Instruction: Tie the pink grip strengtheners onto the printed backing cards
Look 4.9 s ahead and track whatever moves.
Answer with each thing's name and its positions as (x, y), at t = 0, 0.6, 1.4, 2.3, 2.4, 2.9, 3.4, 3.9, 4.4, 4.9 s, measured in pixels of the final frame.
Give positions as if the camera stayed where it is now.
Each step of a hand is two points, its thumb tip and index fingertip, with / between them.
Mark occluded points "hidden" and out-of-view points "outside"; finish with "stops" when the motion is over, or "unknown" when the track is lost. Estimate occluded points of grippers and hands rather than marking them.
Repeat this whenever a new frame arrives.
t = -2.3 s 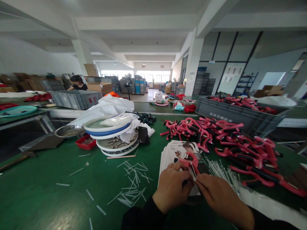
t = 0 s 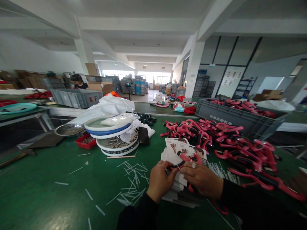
printed backing card: (185, 162) (185, 164) (188, 165) (193, 169) (193, 170) (195, 171) (193, 169) (193, 168) (193, 170) hidden
red-handled scissors: (219, 206) (219, 206) (219, 206) (219, 206) (221, 197) (228, 198) (223, 183) (209, 166) (204, 167) (215, 180)
white zip tie: (178, 167) (181, 171) (182, 164) (184, 168) (185, 168) (188, 170) (191, 168) (195, 166) (195, 165) hidden
left hand: (176, 169)/(173, 167) (180, 174)/(178, 164) (182, 173)/(185, 171) (184, 173)/(188, 171) (184, 174)/(187, 171) (193, 173)/(191, 172) (191, 164)/(190, 173) (192, 166)/(192, 173) (194, 168)/(193, 174) unknown
right hand: (189, 179)/(184, 182) (186, 175)/(189, 184) (188, 174)/(195, 182) (219, 179)/(218, 181) (226, 202)/(219, 191) (227, 197)/(221, 199) (224, 184)/(213, 172) (213, 170)/(202, 164) (209, 169)/(199, 163) (214, 184)/(208, 172)

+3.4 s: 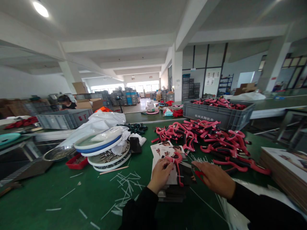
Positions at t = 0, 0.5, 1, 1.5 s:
red-handled scissors: (197, 171) (186, 160) (183, 161) (191, 170)
right hand: (199, 172)/(191, 164) (191, 163)/(182, 159) (188, 162)/(180, 159) (192, 175)/(186, 166)

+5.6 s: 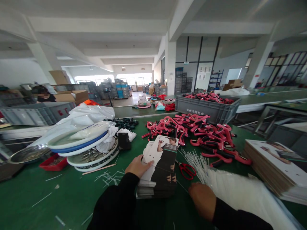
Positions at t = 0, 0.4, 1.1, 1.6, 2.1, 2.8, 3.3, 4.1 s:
printed backing card: (160, 161) (157, 160) (177, 159) outside (196, 218) outside outside outside
white zip tie: hidden (199, 171) (186, 150) (225, 198) (223, 202) outside outside outside
left hand: (153, 161)/(146, 158) (144, 156)/(141, 159) (153, 172)/(154, 166) (180, 219)/(176, 212) (188, 199)/(183, 190) outside/(176, 224) outside/(176, 228) (175, 223)/(173, 202)
right hand: (197, 197)/(192, 198) (196, 172)/(196, 177) (187, 155)/(187, 159) (215, 199)/(214, 197) (223, 207)/(219, 210) outside outside outside

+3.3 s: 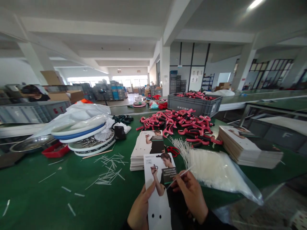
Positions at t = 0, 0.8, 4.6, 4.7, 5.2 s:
printed backing card: (163, 191) (166, 180) (160, 163) (161, 162) (157, 160)
white zip tie: (179, 177) (179, 184) (170, 142) hidden hidden
left hand: (155, 181)/(158, 178) (155, 167)/(157, 162) (150, 159)/(150, 153) (150, 158)/(149, 151) (151, 156)/(147, 148)
right hand: (177, 176)/(178, 179) (187, 189)/(180, 186) (177, 140)/(173, 141) (171, 147)/(168, 145) (161, 156)/(160, 160)

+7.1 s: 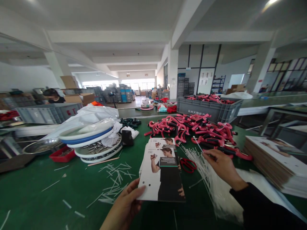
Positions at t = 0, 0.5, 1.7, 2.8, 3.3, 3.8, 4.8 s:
printed backing card: (161, 172) (163, 175) (162, 170) (162, 167) (167, 167) (174, 162) (159, 172)
white zip tie: (201, 151) (187, 180) (176, 184) (163, 155) (171, 166) (182, 168) (160, 171)
left hand: (148, 187)/(144, 180) (152, 191)/(151, 180) (158, 187)/(157, 177) (148, 183)/(148, 186) (161, 175)/(164, 175) (182, 175)/(184, 177) (146, 177)/(146, 181)
right hand: (204, 155)/(203, 155) (175, 184)/(172, 185) (163, 184)/(160, 187) (171, 189)/(165, 177) (182, 191)/(175, 176) (190, 181)/(184, 168) (169, 190)/(158, 180)

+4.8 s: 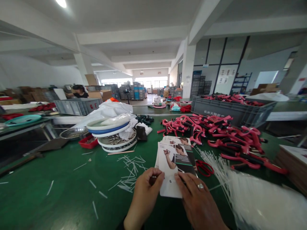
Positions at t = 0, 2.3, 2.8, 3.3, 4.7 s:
printed backing card: (177, 169) (179, 161) stops
white zip tie: (178, 169) (159, 158) hidden hidden (177, 146)
left hand: (165, 173)/(164, 176) (170, 178)/(165, 157) (164, 144)/(163, 143) (180, 142)/(181, 145) (178, 148)/(180, 149)
right hand: (186, 189)/(176, 177) (184, 155)/(181, 145) (180, 157)/(178, 159) (182, 147)/(181, 155) (179, 150)/(180, 155)

